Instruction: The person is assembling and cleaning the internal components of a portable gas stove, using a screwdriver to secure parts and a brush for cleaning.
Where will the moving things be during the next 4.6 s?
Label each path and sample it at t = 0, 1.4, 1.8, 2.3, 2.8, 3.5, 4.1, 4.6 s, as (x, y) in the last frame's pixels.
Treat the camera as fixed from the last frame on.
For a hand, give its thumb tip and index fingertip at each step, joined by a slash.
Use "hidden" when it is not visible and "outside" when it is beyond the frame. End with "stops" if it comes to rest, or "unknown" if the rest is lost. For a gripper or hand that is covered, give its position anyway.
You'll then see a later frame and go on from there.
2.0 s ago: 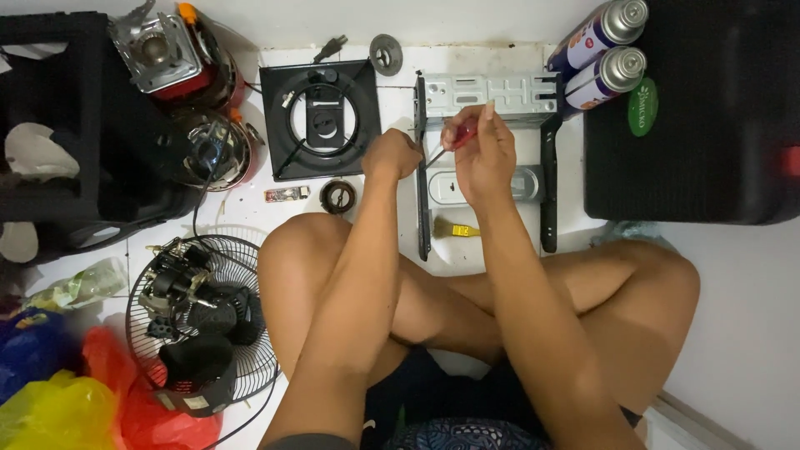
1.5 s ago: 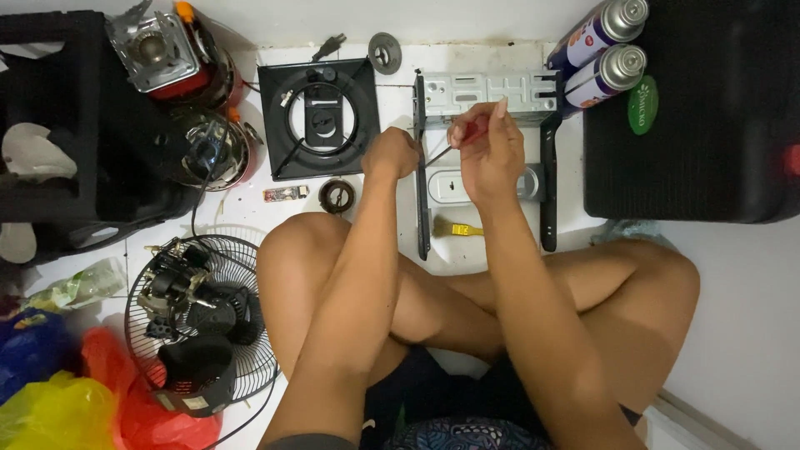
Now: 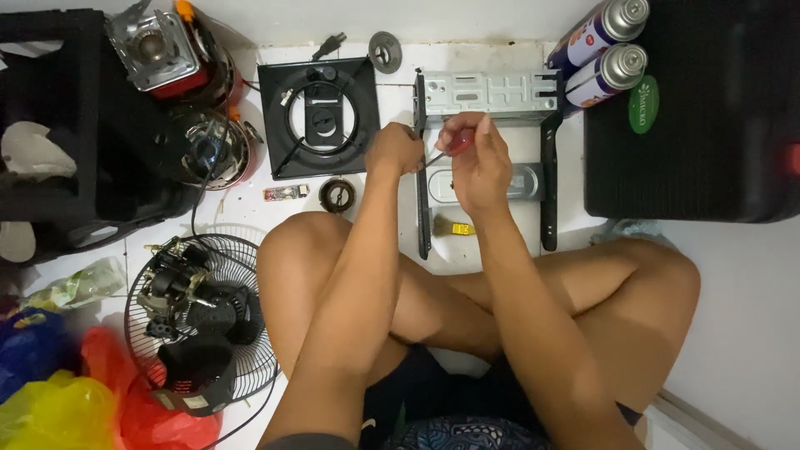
red-handled screwdriver: (449, 150) (479, 144) (528, 181) (547, 205) (546, 203) (547, 202) (530, 208) (561, 183)
left hand: (413, 142)/(410, 141) (412, 152)/(407, 154) (409, 152)/(413, 156) (407, 151)/(409, 154) (373, 123)/(365, 123) (342, 123)/(344, 120) (406, 174)/(411, 161) (478, 235)/(462, 220)
right hand: (493, 122)/(454, 121) (516, 115)/(507, 118) (559, 163)/(550, 166) (591, 184)/(578, 188) (588, 183)/(576, 187) (584, 184)/(572, 186) (537, 197)/(551, 187) (618, 179)/(613, 171)

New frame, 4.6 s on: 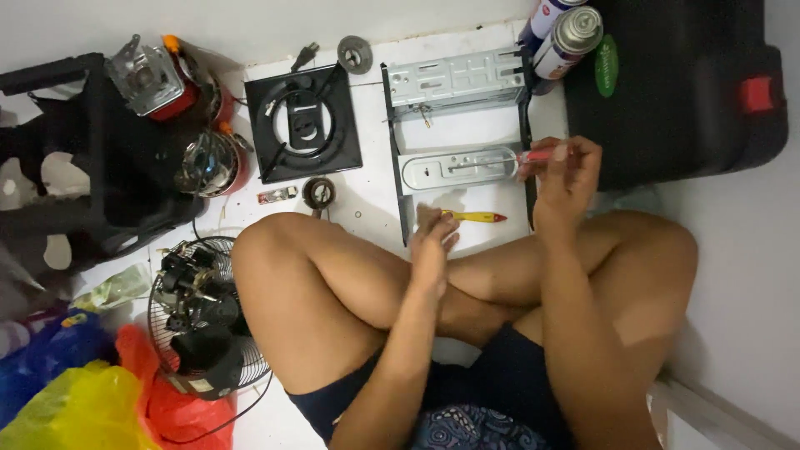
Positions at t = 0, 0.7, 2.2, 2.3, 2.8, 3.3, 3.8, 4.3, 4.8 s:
red-handled screwdriver: (510, 160) (443, 190) (427, 191) (427, 192) (414, 191) (393, 182) (393, 179) stops
left hand: (451, 221)/(441, 210) (421, 217)/(409, 202) (425, 217)/(417, 199) (424, 217)/(418, 200) (431, 218)/(422, 200) (426, 214)/(424, 193) (428, 217)/(424, 200) (424, 216)/(427, 198) (427, 218)/(431, 196)
right hand: (561, 149)/(561, 143) (453, 188)/(458, 176) (429, 192)/(438, 177) (431, 192)/(439, 177) (415, 187)/(410, 176) (394, 178)/(382, 174) (388, 162)/(388, 176) (376, 175)/(394, 171) (378, 169)/(379, 163)

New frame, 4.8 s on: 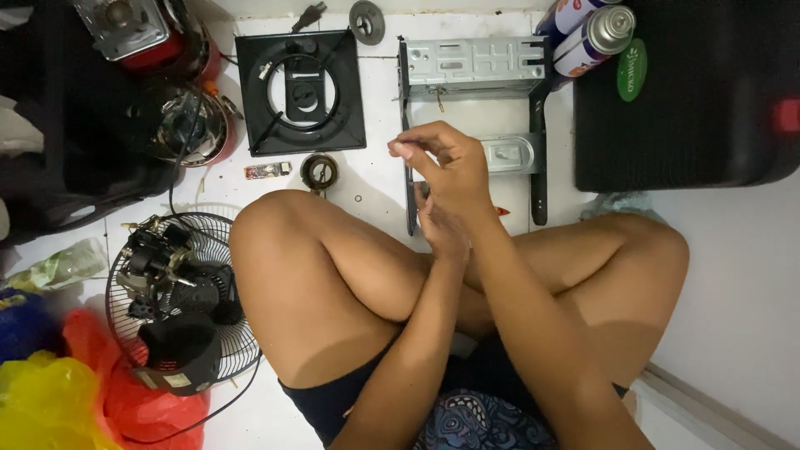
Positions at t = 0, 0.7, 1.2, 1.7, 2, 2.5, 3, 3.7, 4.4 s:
red-handled screwdriver: (410, 157) (431, 158) (421, 162) (416, 157) (417, 154) (414, 158) stops
left hand: (425, 201)/(429, 178) (428, 199)/(413, 182) (426, 204)/(414, 182) (431, 203)/(417, 179) (435, 205)/(415, 187) (430, 203)/(414, 183) (438, 198)/(410, 188) (442, 198)/(420, 180) (439, 201)/(418, 188)
right hand: (398, 148)/(399, 141) (417, 139)/(430, 153) (427, 133)/(436, 139) (430, 123)/(420, 121) (409, 139)/(422, 132) (415, 134)/(419, 126) (426, 133)/(411, 124) (419, 148)/(415, 148) (423, 143)/(408, 143)

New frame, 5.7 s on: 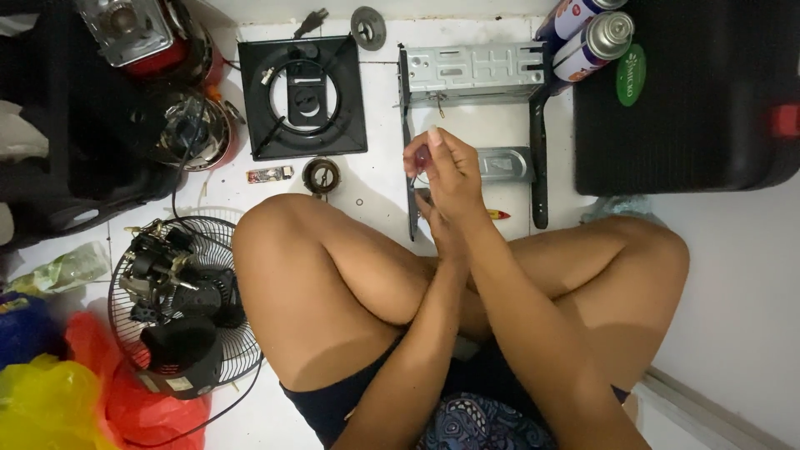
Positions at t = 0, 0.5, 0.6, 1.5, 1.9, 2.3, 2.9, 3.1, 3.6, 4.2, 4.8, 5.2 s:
red-handled screwdriver: (420, 165) (415, 164) (414, 164) (433, 157) (427, 157) (422, 161) (459, 149) (507, 149) (560, 200) (513, 206) (513, 211) (540, 207)
left hand: (445, 207)/(420, 195) (455, 195)/(450, 179) (460, 194)/(453, 179) (405, 180)/(407, 171) (405, 184)/(398, 172) (405, 184)/(397, 168) (408, 175)/(400, 171) (408, 176)/(398, 172) (410, 166)/(401, 161) (327, 104)/(325, 93) (341, 92)/(334, 88) (440, 192)/(449, 135)
right hand: (433, 130)/(408, 150) (416, 144)/(414, 146) (412, 144)/(410, 145) (443, 143)/(455, 138) (442, 134)/(418, 122) (438, 127)/(411, 143) (512, 104)/(473, 115) (576, 107)/(539, 114) (637, 177)/(603, 176) (534, 169)/(529, 174) (550, 148)/(534, 169) (609, 147)/(587, 160)

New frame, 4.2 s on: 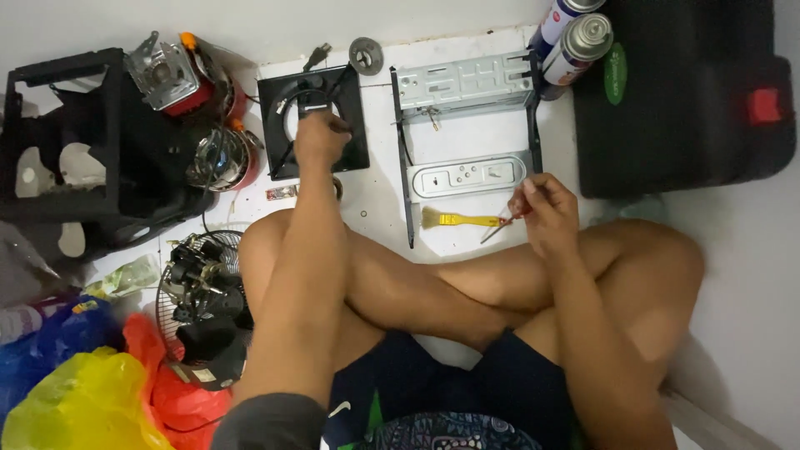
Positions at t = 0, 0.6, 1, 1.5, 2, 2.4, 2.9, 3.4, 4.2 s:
red-handled screwdriver: (510, 220) (515, 225) (547, 223) (535, 215) (536, 221) (541, 217) (544, 214) (529, 217) (425, 156)
oblong silver metal plate: (469, 176) (469, 176) (478, 176) (482, 174) (480, 187) (468, 178) (470, 131) (421, 77) (365, 92)
left hand: (343, 137)/(342, 129) (355, 126)/(350, 124) (450, 211)/(456, 157) (443, 198)/(450, 152) (437, 198)/(455, 159) (434, 181)/(466, 149) (416, 169)/(414, 115) (393, 135)/(395, 95) (357, 106)/(382, 108)
right hand: (528, 183)/(524, 188) (546, 163)/(532, 183) (608, 158)/(587, 173) (580, 158)/(571, 167) (576, 159)/(566, 170) (586, 156)/(572, 169) (591, 155)/(580, 168) (568, 161)/(559, 171) (407, 157)/(407, 153)

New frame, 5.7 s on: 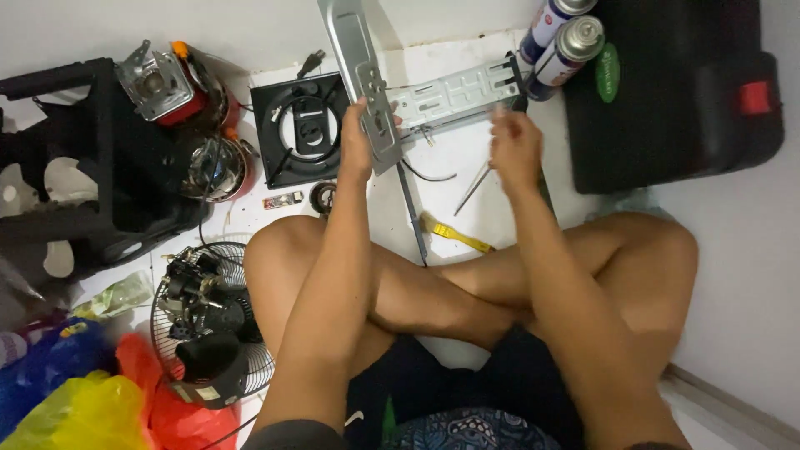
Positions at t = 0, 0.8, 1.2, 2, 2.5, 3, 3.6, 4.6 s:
oblong silver metal plate: (362, 82) (386, 104) (393, 104) (426, 134) (434, 155) (416, 161) (434, 150) (453, 174)
yellow paintbrush: (458, 236) (464, 231) (519, 194) (557, 122) (548, 176) (545, 164) (561, 167) (557, 154)
left hand: (361, 97)/(388, 101) (346, 115)/(426, 109) (361, 113)/(429, 112) (398, 124)/(433, 149) (410, 138)/(430, 165) (435, 140)/(417, 172) (410, 126)/(437, 149) (430, 145)/(455, 173)
right hand: (498, 117)/(493, 122) (470, 239)/(473, 229) (500, 214)/(500, 206) (557, 154)/(568, 136) (550, 147)/(558, 136) (547, 145)/(546, 145) (565, 152)/(559, 148) (585, 144)/(570, 146)

